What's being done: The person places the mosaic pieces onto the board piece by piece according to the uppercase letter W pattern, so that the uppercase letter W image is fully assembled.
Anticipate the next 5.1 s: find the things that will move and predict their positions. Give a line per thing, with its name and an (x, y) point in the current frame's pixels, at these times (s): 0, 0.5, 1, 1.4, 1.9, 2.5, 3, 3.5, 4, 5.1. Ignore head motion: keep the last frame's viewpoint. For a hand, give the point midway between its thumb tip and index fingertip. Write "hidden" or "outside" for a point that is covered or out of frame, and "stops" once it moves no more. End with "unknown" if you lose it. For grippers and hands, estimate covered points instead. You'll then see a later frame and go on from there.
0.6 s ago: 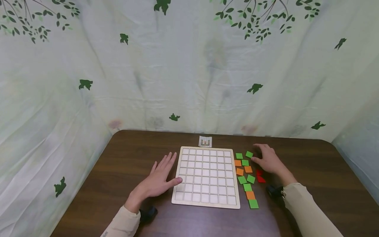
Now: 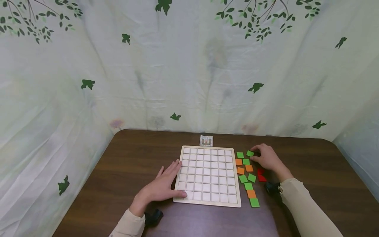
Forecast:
green square tile: (250, 153) (250, 153) (246, 153) (242, 154) (236, 157) (229, 160) (225, 163) (223, 164) stops
right hand: (245, 154) (245, 154) (241, 154) (237, 155) (231, 157) (223, 160) (219, 163) (218, 165) (217, 165) (232, 159)

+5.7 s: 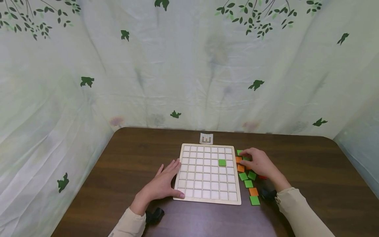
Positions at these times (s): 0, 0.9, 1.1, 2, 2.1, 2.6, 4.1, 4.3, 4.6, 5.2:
orange square tile: (239, 159) (239, 159) (239, 160) (235, 162) (233, 164) (228, 168) (223, 170) stops
right hand: (234, 158) (234, 160) (233, 160) (229, 163) (227, 164) (222, 167) (217, 170) (217, 170) (219, 169) (234, 164)

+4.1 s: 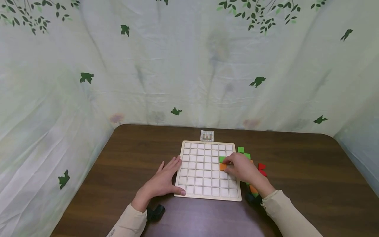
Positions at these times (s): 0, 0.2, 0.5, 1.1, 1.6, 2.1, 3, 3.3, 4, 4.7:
green square tile: (241, 149) (241, 149) (241, 149) (241, 149) (241, 149) (241, 149) (241, 150) (241, 148) (238, 151) (235, 161)
right hand: (218, 167) (218, 167) (219, 167) (235, 161) (241, 155) (237, 149) (235, 150) (235, 149) (232, 152) (229, 162)

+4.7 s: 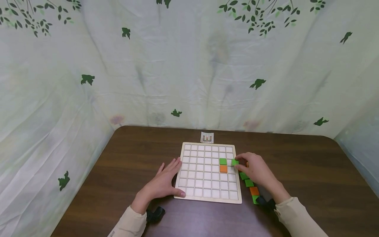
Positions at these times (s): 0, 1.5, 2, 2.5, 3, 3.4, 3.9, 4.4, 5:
green square tile: (235, 163) (228, 175) (225, 177) stops
right hand: (229, 164) (222, 176) (220, 178) (218, 178) (219, 178) (228, 175) (244, 173) (254, 168) (255, 167)

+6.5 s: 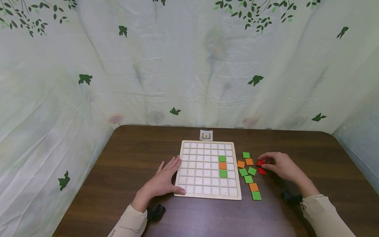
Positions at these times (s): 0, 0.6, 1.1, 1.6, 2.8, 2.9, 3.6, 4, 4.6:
red quarter-circle tile: (261, 163) (255, 165) (250, 167) (242, 172) (229, 180) (228, 180) (225, 181) stops
right hand: (254, 164) (248, 165) (243, 168) (235, 173) (223, 180) (222, 181) (219, 182) stops

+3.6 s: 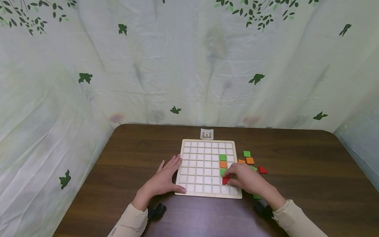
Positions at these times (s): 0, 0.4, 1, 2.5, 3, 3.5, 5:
green square tile: (254, 169) (254, 169) (254, 169) (254, 169) (254, 169) (254, 169) (246, 170)
right hand: (220, 181) (219, 181) (218, 180) (244, 167) (248, 168) (248, 170) (241, 172)

